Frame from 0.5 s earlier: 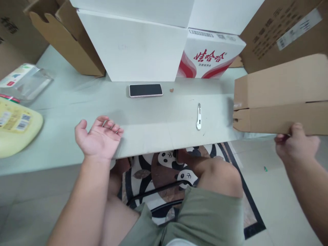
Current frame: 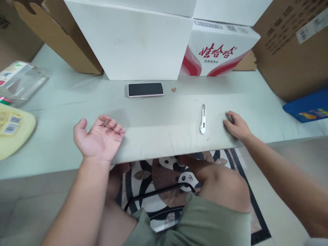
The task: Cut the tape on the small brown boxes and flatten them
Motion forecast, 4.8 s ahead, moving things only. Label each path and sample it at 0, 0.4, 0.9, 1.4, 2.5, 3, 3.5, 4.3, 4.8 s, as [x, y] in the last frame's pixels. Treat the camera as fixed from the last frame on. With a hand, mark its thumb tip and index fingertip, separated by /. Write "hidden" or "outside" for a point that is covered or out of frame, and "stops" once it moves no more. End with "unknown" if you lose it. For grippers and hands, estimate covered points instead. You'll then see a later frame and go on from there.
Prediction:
small brown cardboard box with flaps: [64, 38] [64, 38] [64, 38] [67, 41] [144, 137] [149, 140] [151, 143] [154, 143] [159, 138]
left hand: [82, 118]/[101, 120] [57, 125]/[77, 126] [21, 124]/[48, 127] [26, 123]/[42, 128] [55, 135]/[88, 120] unknown
right hand: [223, 121]/[224, 116] [219, 113]/[219, 109] [129, 91]/[127, 86] [55, 47]/[29, 12] unknown

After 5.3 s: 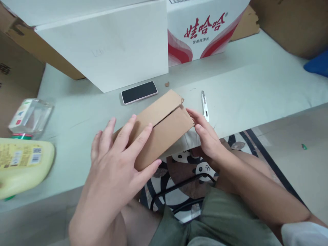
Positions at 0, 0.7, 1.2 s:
right hand: [194, 125]/[183, 110] [189, 131]/[185, 111] [187, 132]/[184, 114]

